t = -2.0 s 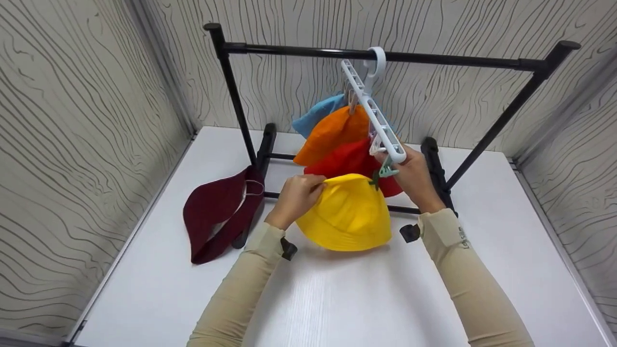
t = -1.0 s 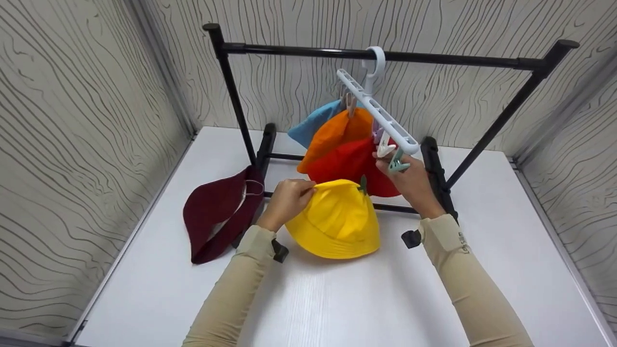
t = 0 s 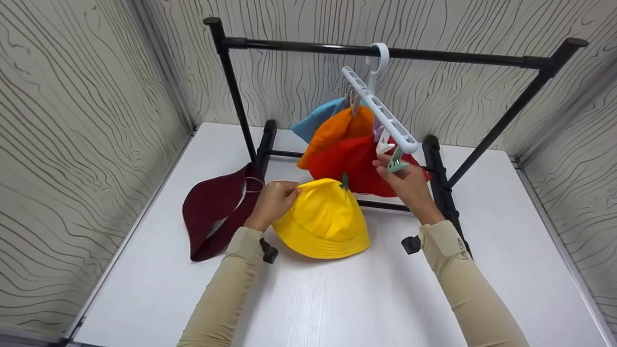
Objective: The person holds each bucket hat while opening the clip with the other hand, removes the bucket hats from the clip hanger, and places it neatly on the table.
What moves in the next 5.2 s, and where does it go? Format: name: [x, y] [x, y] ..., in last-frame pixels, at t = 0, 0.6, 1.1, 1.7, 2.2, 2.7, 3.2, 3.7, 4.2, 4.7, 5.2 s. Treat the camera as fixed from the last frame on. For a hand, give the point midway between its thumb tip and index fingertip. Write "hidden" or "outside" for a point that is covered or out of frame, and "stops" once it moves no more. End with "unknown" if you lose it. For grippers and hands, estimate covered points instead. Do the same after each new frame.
yellow bucket hat: [323, 220] [318, 219] [314, 220] [311, 221] [309, 220] [308, 220] [308, 221] [308, 223] [308, 223] stops
left hand: [310, 197] [302, 199] [296, 201] [292, 203] [288, 204] [285, 205] [283, 206] [283, 208] stops
right hand: [385, 171] [384, 174] [383, 178] [383, 180] [384, 182] [385, 183] [385, 185] [384, 190] [381, 201] [382, 207] [382, 211]

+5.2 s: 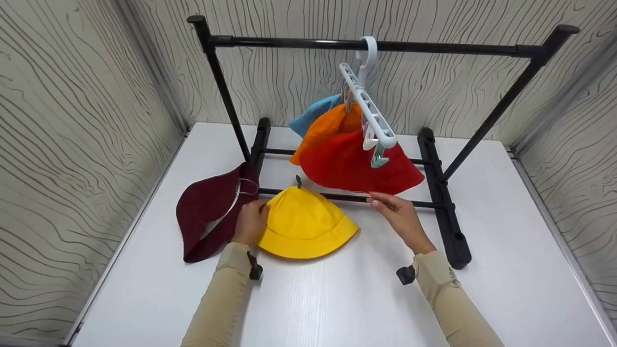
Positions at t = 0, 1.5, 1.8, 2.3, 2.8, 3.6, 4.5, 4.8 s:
left hand: [277, 211] [282, 199] [288, 187] [304, 170] [320, 157] [348, 140] [363, 132] [367, 132]
right hand: [377, 206] [383, 207] [385, 203] [398, 187] [410, 172] [410, 153] [403, 144] [399, 143]

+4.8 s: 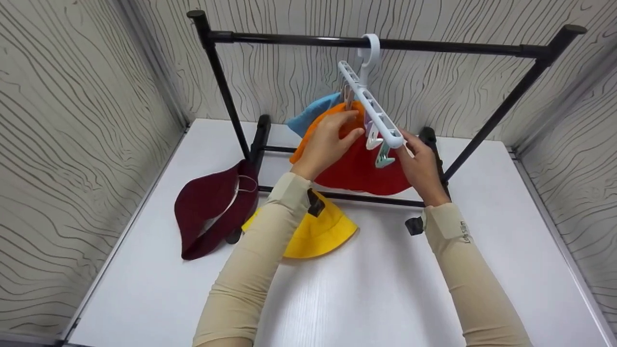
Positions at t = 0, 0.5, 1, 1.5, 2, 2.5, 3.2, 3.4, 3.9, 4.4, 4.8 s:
red bucket hat: [360, 168] [360, 168] [362, 169] [363, 170] [366, 173] [368, 174] stops
right hand: [400, 143] [396, 144] [394, 143] [392, 146] [389, 147] [386, 144] [386, 145] [385, 145] [384, 146] stops

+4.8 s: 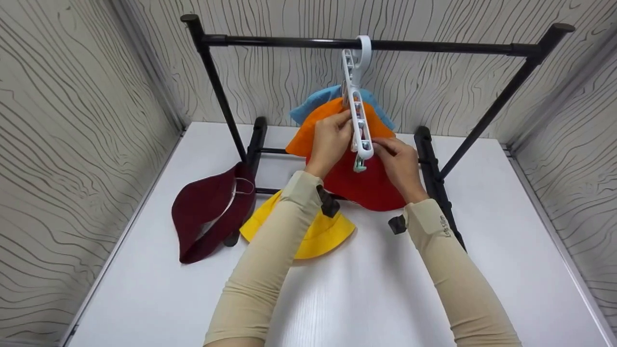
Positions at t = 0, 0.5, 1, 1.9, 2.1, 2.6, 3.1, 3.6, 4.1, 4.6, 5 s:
red bucket hat: [363, 178] [366, 181] [366, 184] [366, 193] [366, 196] [368, 200] [371, 203] [374, 206] [376, 207] [377, 210] [379, 213]
white clip hanger: [356, 99] [354, 99] [354, 100] [351, 99] [352, 99] [351, 98] [353, 100] [361, 102] [369, 98] stops
left hand: [363, 123] [363, 124] [362, 125] [360, 127] [359, 127] [360, 128] [361, 127] [364, 132] [356, 149] [346, 158] [341, 164]
right hand: [378, 150] [380, 154] [380, 158] [381, 171] [381, 174] [390, 181] [401, 184] [408, 187] [415, 189] [418, 192] [423, 195]

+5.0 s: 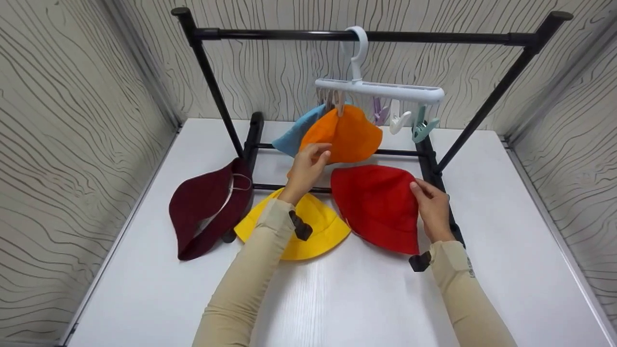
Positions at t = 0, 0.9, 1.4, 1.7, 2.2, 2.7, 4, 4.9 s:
orange bucket hat: [342, 136] [342, 136] [342, 136] [342, 136] [342, 136] [342, 136] [342, 136] [336, 123]
left hand: [338, 158] [334, 164] [333, 165] [333, 167] [331, 169] [330, 171] [322, 150] [327, 126]
right hand: [421, 188] [427, 194] [429, 194] [430, 196] [428, 198] [426, 202] [419, 178] [394, 149]

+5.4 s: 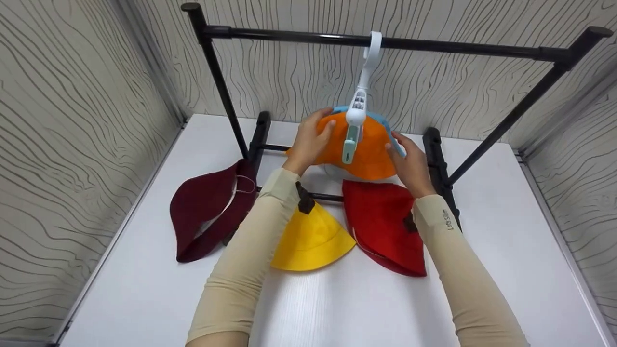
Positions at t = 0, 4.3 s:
left hand: [342, 123] [366, 113]
right hand: [396, 147] [375, 134]

